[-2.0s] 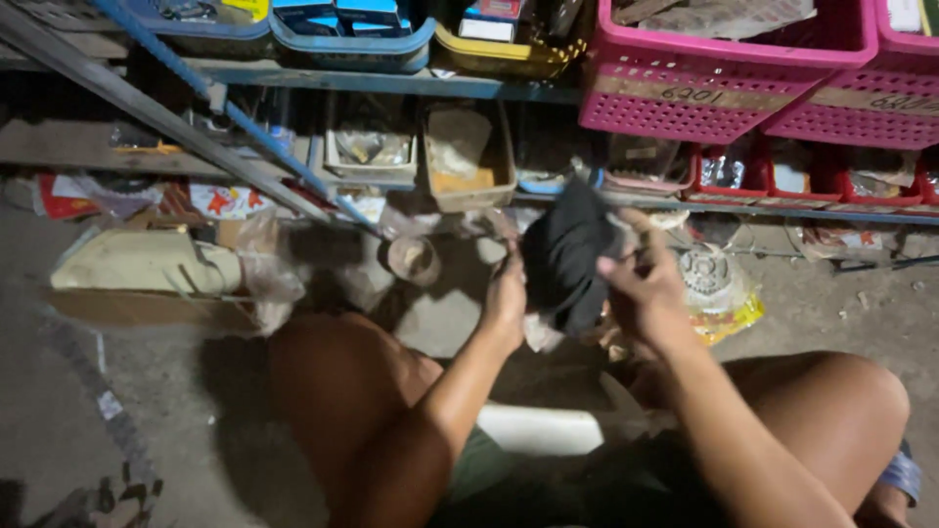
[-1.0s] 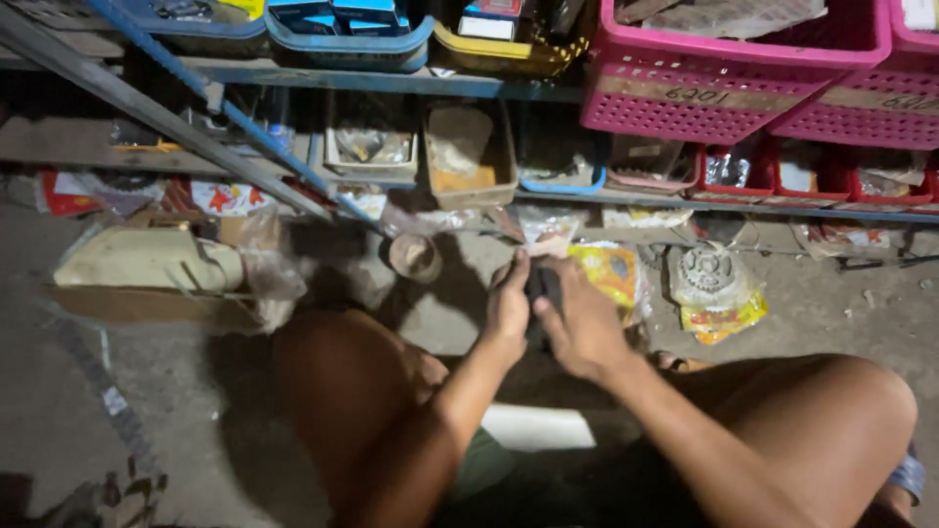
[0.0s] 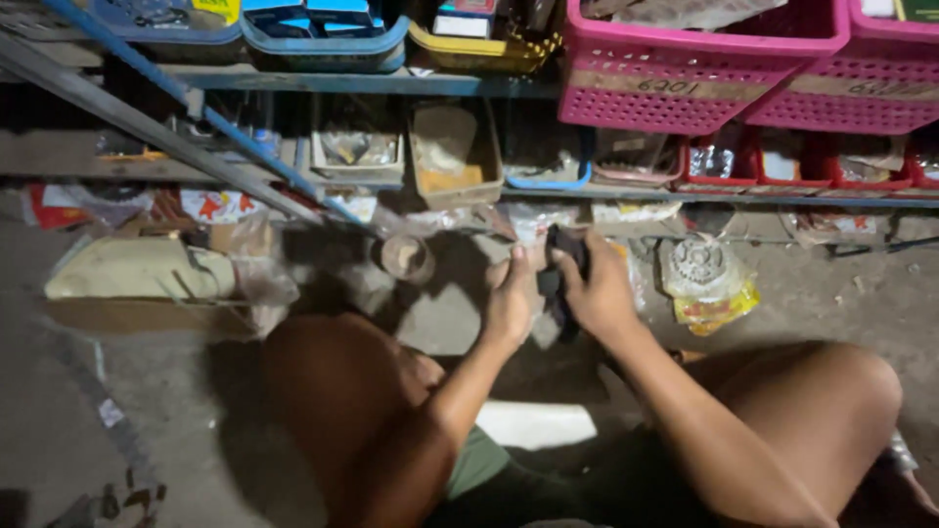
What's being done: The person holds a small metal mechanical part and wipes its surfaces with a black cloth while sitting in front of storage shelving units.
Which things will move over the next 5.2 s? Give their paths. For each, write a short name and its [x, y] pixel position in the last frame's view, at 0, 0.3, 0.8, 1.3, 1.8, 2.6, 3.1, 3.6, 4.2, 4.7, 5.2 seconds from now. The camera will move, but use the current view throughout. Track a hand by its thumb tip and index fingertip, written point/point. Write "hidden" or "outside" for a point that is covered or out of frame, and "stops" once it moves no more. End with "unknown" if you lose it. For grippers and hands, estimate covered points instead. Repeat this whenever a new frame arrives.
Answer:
black cloth: [563, 271] [570, 269] [537, 288] [551, 268] [535, 286] [568, 274] [530, 301] [550, 281] [548, 277] [559, 265] [528, 307]
red-printed plastic parts packet: [534, 271] [537, 273] [539, 253] [534, 309] [528, 329] [538, 299] [530, 264] [534, 292] [533, 294] [529, 287] [533, 265]
left hand: [514, 244]/[542, 265] [514, 250]/[535, 269] [514, 244]/[527, 260] [532, 244]/[542, 259] [516, 242]/[535, 258] [517, 239]/[546, 255] [496, 242]/[524, 253] [513, 239]/[530, 250] [515, 242]/[533, 257] [504, 242]/[537, 246] [510, 238]/[527, 253]
right hand: [549, 265]/[567, 264] [556, 261]/[570, 255] [528, 284]/[548, 275] [538, 261]/[560, 250] [523, 288]/[537, 266] [554, 257]/[566, 239] [519, 297]/[527, 282] [538, 272]/[548, 259] [538, 269]/[563, 258] [541, 267]/[559, 261] [519, 300]/[529, 279]

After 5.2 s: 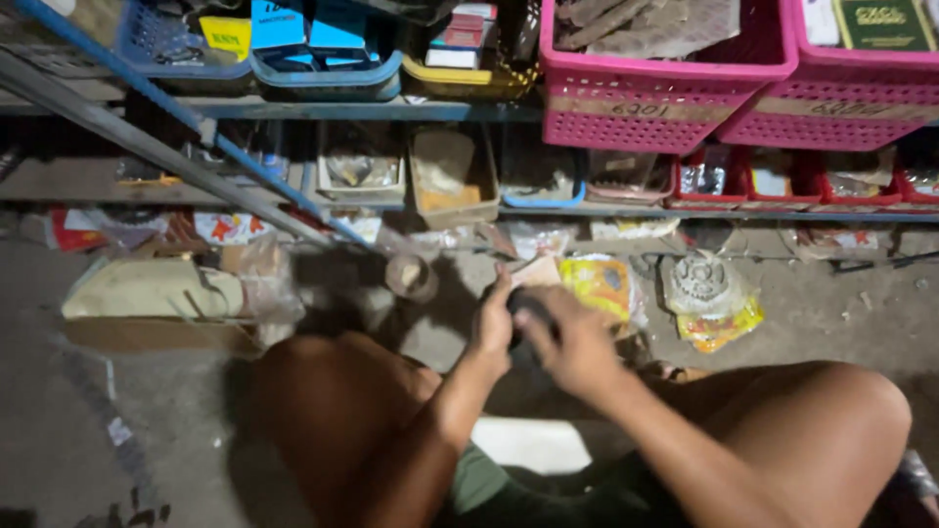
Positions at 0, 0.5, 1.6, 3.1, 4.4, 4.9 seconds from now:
black cloth: [528, 320] [541, 305] [534, 305] [563, 300] [540, 295] [527, 314]
red-printed plastic parts packet: [534, 279] [525, 299] [511, 269] [535, 269] [521, 310] [521, 266]
right hand: [519, 313]/[529, 293] [533, 293]/[544, 284] [530, 307]/[539, 285] [550, 299]/[550, 290] [531, 287]/[541, 265] [521, 309]/[524, 285]

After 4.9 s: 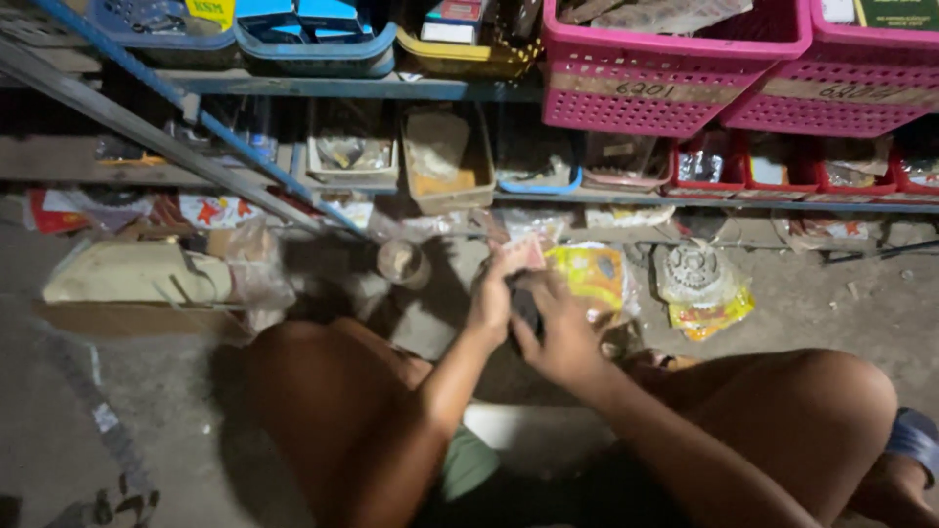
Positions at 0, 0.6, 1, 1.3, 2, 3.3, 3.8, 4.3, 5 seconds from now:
black cloth: [525, 308] [520, 318] [541, 301] [534, 304] [551, 291] [569, 330] [535, 323] [497, 299] [485, 259]
red-printed plastic parts packet: [519, 260] [512, 263] [505, 263] [510, 263] [526, 316] [502, 300] [503, 261] [499, 221] [494, 152]
clear plastic bag with metal part: hidden hidden hidden hidden hidden [489, 337] [461, 330] [448, 331] [408, 240]
left hand: [512, 242]/[525, 245] [471, 235]/[502, 238] [463, 234]/[494, 234] [478, 240]/[505, 247] [507, 255]/[537, 268] [505, 237]/[535, 277] [513, 267]/[514, 271] [503, 275]/[488, 253] [478, 247]/[463, 235]
right hand: [520, 303]/[523, 278] [515, 329]/[514, 298] [530, 311]/[531, 284] [524, 316]/[528, 290] [535, 288]/[543, 265] [537, 287]/[539, 265] [538, 262]/[532, 264] [518, 232]/[524, 222] [514, 148]/[535, 159]

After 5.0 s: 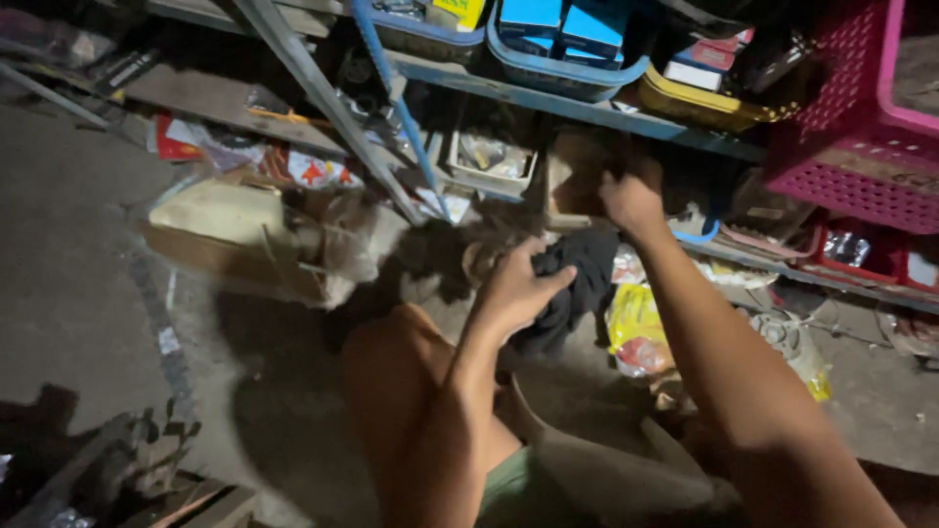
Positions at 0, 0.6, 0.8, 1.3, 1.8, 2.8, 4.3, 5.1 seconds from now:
black cloth: [572, 286] [662, 308] [628, 317] [632, 309] [639, 336] [632, 317] [620, 350] [634, 321]
clear plastic bag with metal part: [499, 249] [579, 287] [604, 292] [604, 304] [615, 306] [603, 311] stops
left hand: [572, 274]/[552, 256] [582, 260]/[588, 244] [615, 268]/[629, 258] [620, 272]/[625, 259] [607, 314]/[632, 259] [612, 267]/[621, 249] [601, 262]/[591, 258] [597, 279]/[604, 280]
right hand: [602, 179]/[617, 194] [660, 301]/[678, 258] [605, 329]/[628, 288] [623, 318]/[646, 292] [610, 337]/[641, 310] [608, 318]/[639, 294] [618, 323]/[630, 303] [613, 322]/[642, 296]

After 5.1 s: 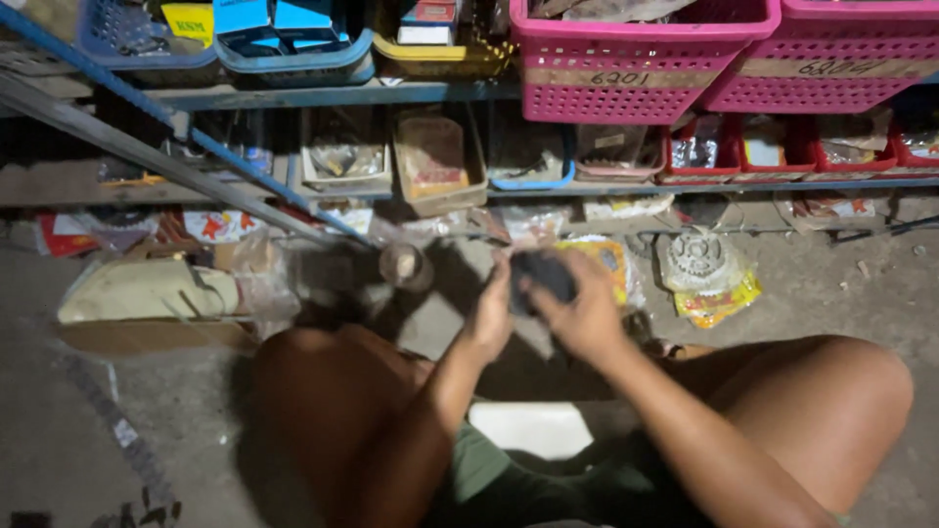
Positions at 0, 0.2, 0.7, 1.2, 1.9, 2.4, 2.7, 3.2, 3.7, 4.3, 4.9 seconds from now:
black cloth: [541, 279] [543, 288] [560, 267] [527, 315] [544, 289] [534, 310] [531, 311] [554, 287] [534, 305] [532, 304] [527, 299]
clear plastic bag with metal part: [515, 283] [518, 285] [525, 285] [509, 274] [503, 291] [498, 288] [507, 286] [528, 302] [518, 270] [499, 280] [494, 274]
left hand: [497, 249]/[516, 246] [504, 246]/[518, 247] [494, 256]/[534, 250] [469, 227]/[524, 217] [451, 242]/[510, 222] [482, 265]/[521, 225] [511, 258]/[532, 239] [509, 261]/[534, 263] [499, 250]/[514, 257] [462, 233]/[517, 220] [482, 250]/[497, 248]
right hand: [523, 285]/[542, 253] [526, 289]/[541, 261] [541, 270]/[555, 254] [516, 320]/[526, 287] [526, 308]/[538, 283] [523, 323]/[532, 287] [515, 321]/[527, 287] [532, 287]/[551, 265] [522, 297]/[536, 276] [521, 310]/[534, 282] [524, 319]/[523, 282]

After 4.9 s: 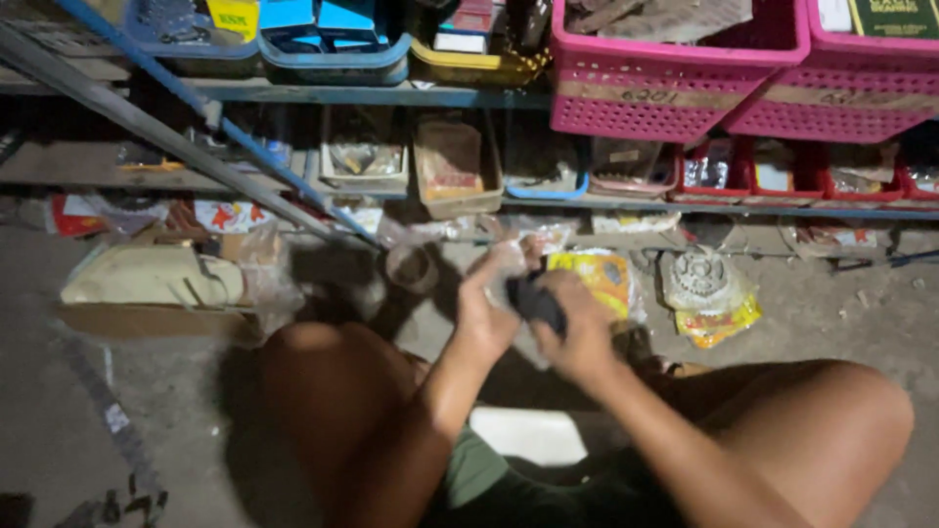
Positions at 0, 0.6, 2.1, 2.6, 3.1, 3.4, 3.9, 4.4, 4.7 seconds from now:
black cloth: [537, 302] [543, 287] [543, 309] [570, 305] [569, 306] [568, 307] [552, 290] [578, 278] [576, 282]
clear plastic bag with metal part: [505, 276] [506, 279] [505, 261] [548, 278] [539, 269] [536, 271] [538, 325] [549, 288] [546, 289]
left hand: [494, 251]/[509, 250] [483, 244]/[500, 242] [524, 250]/[501, 220] [550, 307]/[567, 268] [537, 276]/[546, 269] [532, 261]/[544, 265] [530, 255]/[545, 271] [545, 251]/[560, 262] [542, 248]/[554, 252]
right hand: [533, 322]/[534, 285] [554, 311]/[537, 277] [533, 293]/[536, 282] [562, 288]/[560, 279] [563, 289]/[552, 269] [560, 302]/[552, 269] [537, 299]/[557, 261] [562, 280]/[586, 274] [564, 284]/[583, 268]

